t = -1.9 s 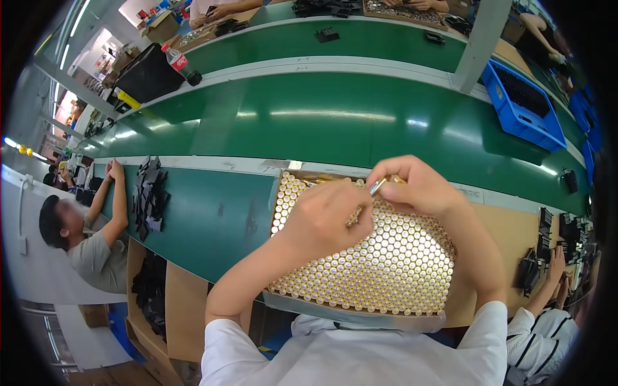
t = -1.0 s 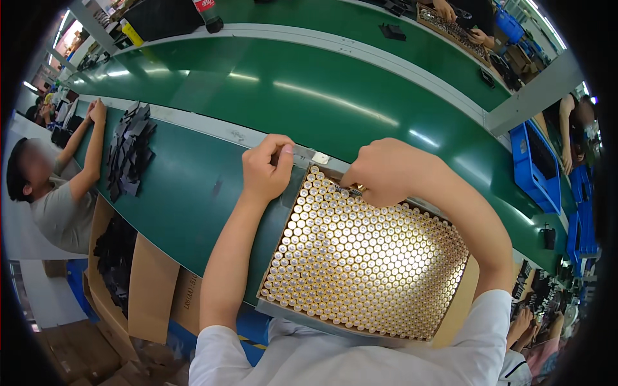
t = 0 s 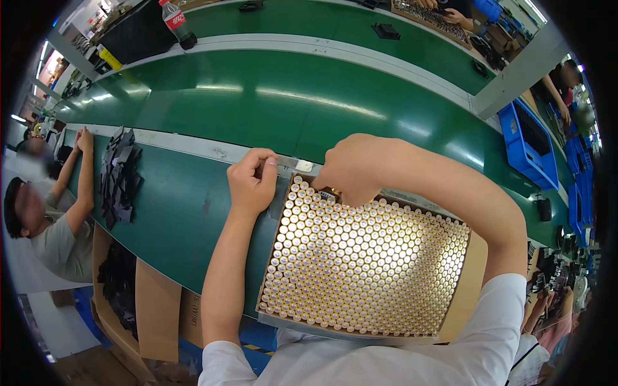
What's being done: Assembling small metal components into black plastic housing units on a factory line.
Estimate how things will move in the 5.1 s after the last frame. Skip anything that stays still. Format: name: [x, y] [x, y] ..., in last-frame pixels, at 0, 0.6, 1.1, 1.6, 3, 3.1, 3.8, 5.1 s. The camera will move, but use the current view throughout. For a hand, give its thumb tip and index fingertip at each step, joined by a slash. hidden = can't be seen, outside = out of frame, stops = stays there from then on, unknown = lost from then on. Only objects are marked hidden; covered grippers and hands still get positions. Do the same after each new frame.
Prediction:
black plastic housing: [544, 208] [544, 208] [544, 208] [544, 208] [544, 208] [544, 208] [509, 186] [493, 194]
bunch of gold batteries: [332, 194] [337, 190] [357, 189] hidden [516, 180] [513, 179] hidden hidden
left hand: [271, 161]/[274, 160] [273, 160]/[276, 159] [274, 158]/[277, 157] [264, 155]/[268, 154] [260, 156]/[264, 152] [261, 154]/[264, 150] [253, 150]/[259, 149] [456, 138]/[451, 130]
right hand: [351, 190]/[339, 190] [355, 193]/[342, 190] [371, 194]/[357, 192] [398, 286]/[383, 280] [496, 166]/[482, 158] [500, 166]/[485, 158] [488, 152]/[489, 153] [476, 134]/[471, 140]

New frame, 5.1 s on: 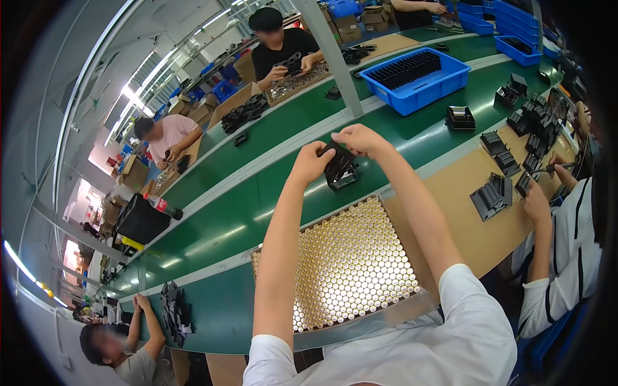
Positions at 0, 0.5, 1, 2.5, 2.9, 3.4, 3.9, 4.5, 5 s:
black plastic housing: [340, 169] [336, 171] [332, 169] [327, 164] [327, 169] [318, 171] [301, 191] [281, 201] [261, 202]
bunch of gold batteries: hidden hidden [328, 162] [331, 164] [334, 167] [326, 163] [293, 183] [274, 198] [256, 200]
left hand: [331, 156]/[328, 154] [332, 151]/[333, 146] [325, 154]/[329, 150] [339, 160]/[323, 150] [339, 162]/[324, 150] [330, 161]/[317, 154] [289, 179]/[282, 173] [273, 199]/[264, 191] [274, 245]/[274, 246]
right hand: [337, 140]/[339, 146] [331, 143]/[334, 144] [329, 147]/[332, 143] [331, 135]/[322, 128] [331, 141]/[328, 132] [330, 149]/[330, 149] [326, 167]/[325, 167] [312, 200]/[310, 194] [324, 211]/[323, 204]

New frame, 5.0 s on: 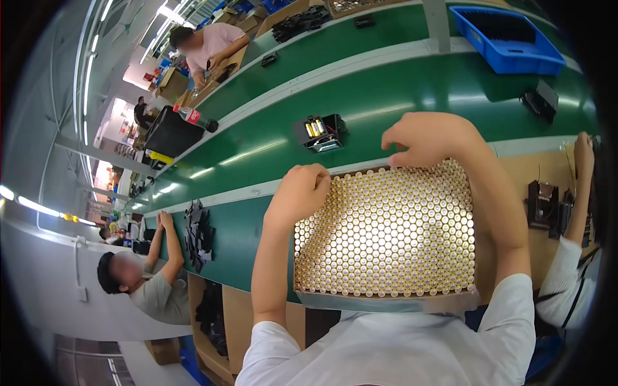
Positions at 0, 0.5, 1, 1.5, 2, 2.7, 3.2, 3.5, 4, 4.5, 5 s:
black plastic housing: [541, 100] [541, 100] [541, 100] [541, 100] [541, 100] [541, 100] [541, 100] [541, 100] [420, 111] [443, 117] [438, 106]
bunch of gold batteries: hidden hidden hidden hidden hidden [350, 148] [347, 167] [345, 153] [442, 46] [423, 78] [436, 79]
left hand: [323, 181]/[322, 182] [323, 190]/[328, 181] [325, 190]/[331, 179] [327, 186]/[331, 180] [327, 186]/[326, 181] [312, 190]/[316, 181] [312, 189]/[313, 181] [331, 148]/[329, 140] [380, 114]/[383, 109] [405, 85]/[404, 91] [418, 73]/[416, 76]
right hand: [396, 157]/[395, 145] [396, 161]/[403, 151] [396, 163]/[403, 153] [397, 162]/[404, 153] [390, 167]/[396, 156] [363, 160]/[340, 135] [355, 179]/[349, 166] [347, 166]/[361, 155] [426, 48]/[438, 62] [420, 88]/[432, 92] [433, 92]/[442, 95]

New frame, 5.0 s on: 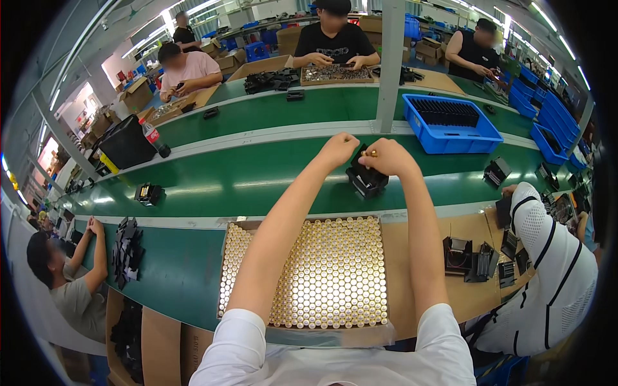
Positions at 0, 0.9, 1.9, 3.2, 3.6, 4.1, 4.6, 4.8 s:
black plastic housing: [367, 175] [356, 169] [337, 172] [329, 174] [323, 173] stops
bunch of gold batteries: [371, 152] [374, 152] [354, 148] [350, 153] [352, 157] [343, 158] [352, 165] [351, 163]
left hand: [357, 146]/[356, 149] [341, 180]/[335, 157] [338, 151]/[342, 151] [332, 154]/[325, 153] [332, 150]/[320, 148] [347, 158]/[327, 145] [347, 165]/[333, 148] [342, 163]/[329, 148]
right hand: [366, 163]/[373, 167] [367, 153]/[371, 165] [342, 152]/[352, 156] [341, 155]/[341, 153] [349, 162]/[347, 154] [354, 140]/[351, 139] [348, 140]/[341, 141] [347, 146]/[344, 143]

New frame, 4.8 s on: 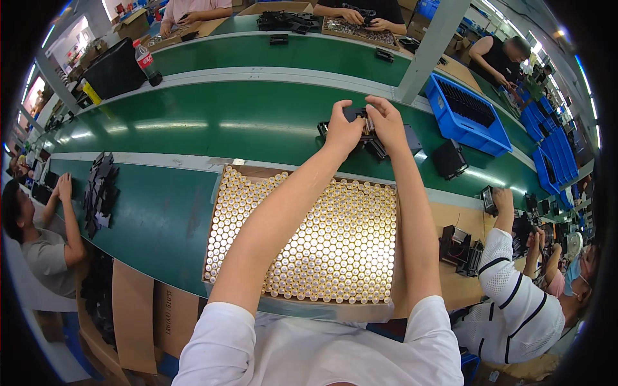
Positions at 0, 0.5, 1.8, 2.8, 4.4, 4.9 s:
black plastic housing: [355, 125] [357, 122] [88, 120] stops
black plastic housing: [406, 143] [406, 143] [331, 128] [342, 124] [265, 99] [224, 105]
bunch of gold batteries: [367, 124] [365, 116] [94, 118] stops
bunch of gold batteries: hidden hidden hidden [285, 180] [275, 87] [223, 97]
left hand: [362, 121]/[349, 103] [351, 117]/[340, 96] [314, 121]/[319, 105] [301, 123]/[304, 104] [261, 106]/[269, 95] [244, 99]/[248, 92]
right hand: [371, 105]/[367, 102] [368, 114]/[367, 109] [280, 181]/[285, 178] [274, 182]/[277, 179] [287, 89]/[290, 103] [245, 97]/[259, 98]

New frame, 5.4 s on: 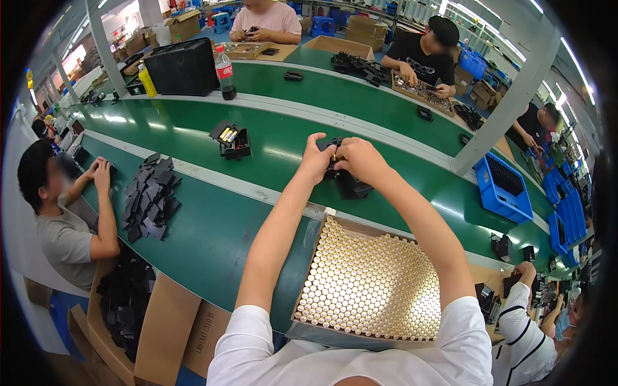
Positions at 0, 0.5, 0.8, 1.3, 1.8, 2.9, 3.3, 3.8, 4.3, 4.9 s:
black plastic housing: [332, 157] [319, 152] [311, 143] [290, 142] [277, 146] [272, 155] stops
black plastic housing: [355, 183] [355, 183] [355, 183] [355, 183] [289, 165] [310, 146] [329, 151] [349, 159] [345, 167] [350, 162]
bunch of gold batteries: [335, 154] [324, 148] [313, 141] [292, 139] hidden [243, 139] [243, 139] [243, 139] hidden hidden
bunch of gold batteries: hidden hidden hidden hidden hidden hidden [355, 241] [377, 190] [364, 170] [368, 169]
left hand: [334, 146]/[324, 135] [327, 148]/[313, 130] [317, 147]/[305, 127] [285, 138]/[272, 123] [254, 134]/[243, 121] [312, 141]/[307, 143] [336, 144]/[335, 145] [359, 156]/[357, 143] [364, 148]/[361, 144] [365, 159]/[351, 141]
right hand: [340, 162]/[342, 156] [332, 154]/[334, 146] [319, 139]/[316, 135] [298, 150]/[293, 132] [308, 157]/[302, 139] [365, 217]/[357, 218] [366, 244]/[364, 243] [380, 195]/[380, 199] [363, 163]/[371, 170] [374, 180]/[373, 158]

